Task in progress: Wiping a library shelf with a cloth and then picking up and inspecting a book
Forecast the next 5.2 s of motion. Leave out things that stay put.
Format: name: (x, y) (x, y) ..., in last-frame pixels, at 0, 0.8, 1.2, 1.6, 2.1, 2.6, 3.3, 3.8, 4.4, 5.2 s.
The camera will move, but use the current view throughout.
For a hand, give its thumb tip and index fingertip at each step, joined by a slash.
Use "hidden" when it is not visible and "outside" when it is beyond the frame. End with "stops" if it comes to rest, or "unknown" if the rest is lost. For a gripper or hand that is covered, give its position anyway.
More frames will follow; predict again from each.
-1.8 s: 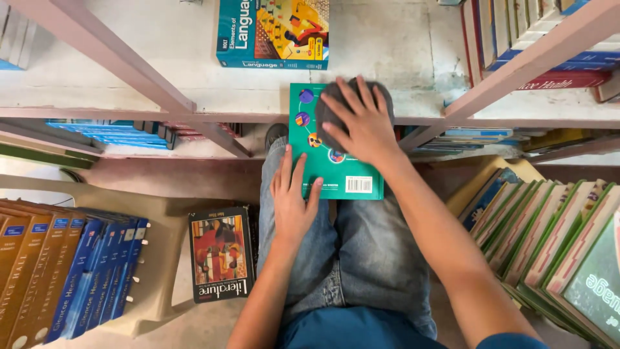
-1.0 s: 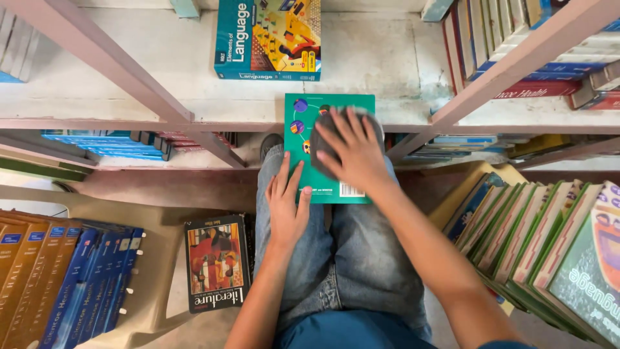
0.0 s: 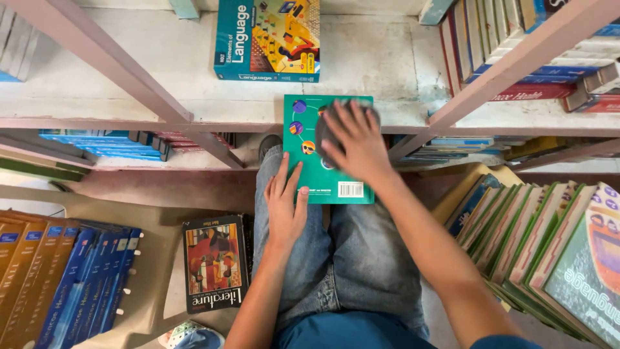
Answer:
dark gray round cloth: (348, 134) (348, 204) (347, 192) (339, 120) (340, 117) (332, 173) (318, 136) (314, 152) (314, 165) (321, 130)
left hand: (306, 187)/(303, 163) (305, 185)/(302, 161) (306, 185)/(302, 161) (305, 186)/(302, 163) (306, 185)/(301, 163) (313, 188)/(294, 161) (322, 193)/(297, 161) (327, 200)/(295, 161) (311, 216)/(284, 162) (294, 206)/(274, 161)
right hand: (322, 144)/(324, 114) (330, 211)/(322, 195) (322, 192)/(312, 176) (310, 132)/(307, 103) (311, 123)/(312, 92) (309, 197)/(295, 166) (290, 151)/(281, 122) (291, 181)/(280, 152) (287, 193)/(277, 161) (288, 147)/(285, 112)

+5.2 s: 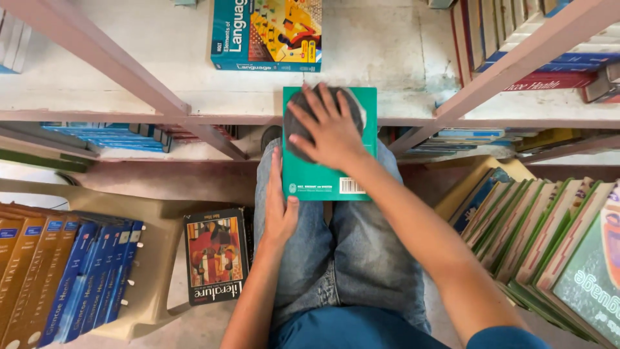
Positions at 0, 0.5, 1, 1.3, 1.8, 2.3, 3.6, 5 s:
green Elements of Language textbook: (329, 143) (330, 144) (332, 145) (330, 143) (330, 145) (331, 145) (344, 133) (316, 103)
dark gray round cloth: (325, 123) (342, 174) (397, 97) (417, 84) stops
left hand: (295, 201)/(276, 154) (303, 189)/(284, 153) (320, 191)/(291, 155) (316, 188)/(290, 156) (318, 187)/(291, 154) (317, 188)/(291, 156) (272, 146)/(301, 126) (254, 125)/(248, 109)
right hand: (291, 140)/(288, 104) (316, 192)/(307, 166) (383, 93)/(382, 74) (397, 80)/(412, 53) (388, 131)/(396, 112) (364, 145)/(367, 145) (355, 180)/(356, 159) (358, 127)/(375, 102)

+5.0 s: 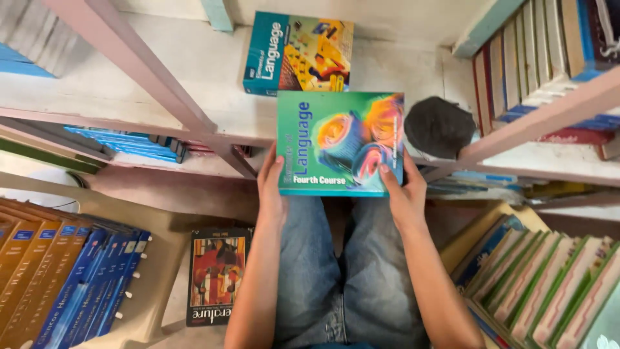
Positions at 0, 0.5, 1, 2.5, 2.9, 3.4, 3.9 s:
green Elements of Language textbook: (340, 143) (309, 110) (306, 82) (302, 49) (302, 49) (304, 51) (309, 54)
left hand: (279, 157)/(274, 142) (261, 120)/(256, 111) (265, 91)/(251, 83) (283, 91)/(253, 69) (283, 91)/(252, 67) (285, 91)/(253, 69) (287, 124)/(257, 98)
right hand: (377, 168)/(395, 146) (345, 125)/(359, 108) (326, 138)/(364, 81) (325, 102)/(349, 74) (328, 104)/(350, 79) (328, 102)/(353, 78) (340, 128)/(361, 95)

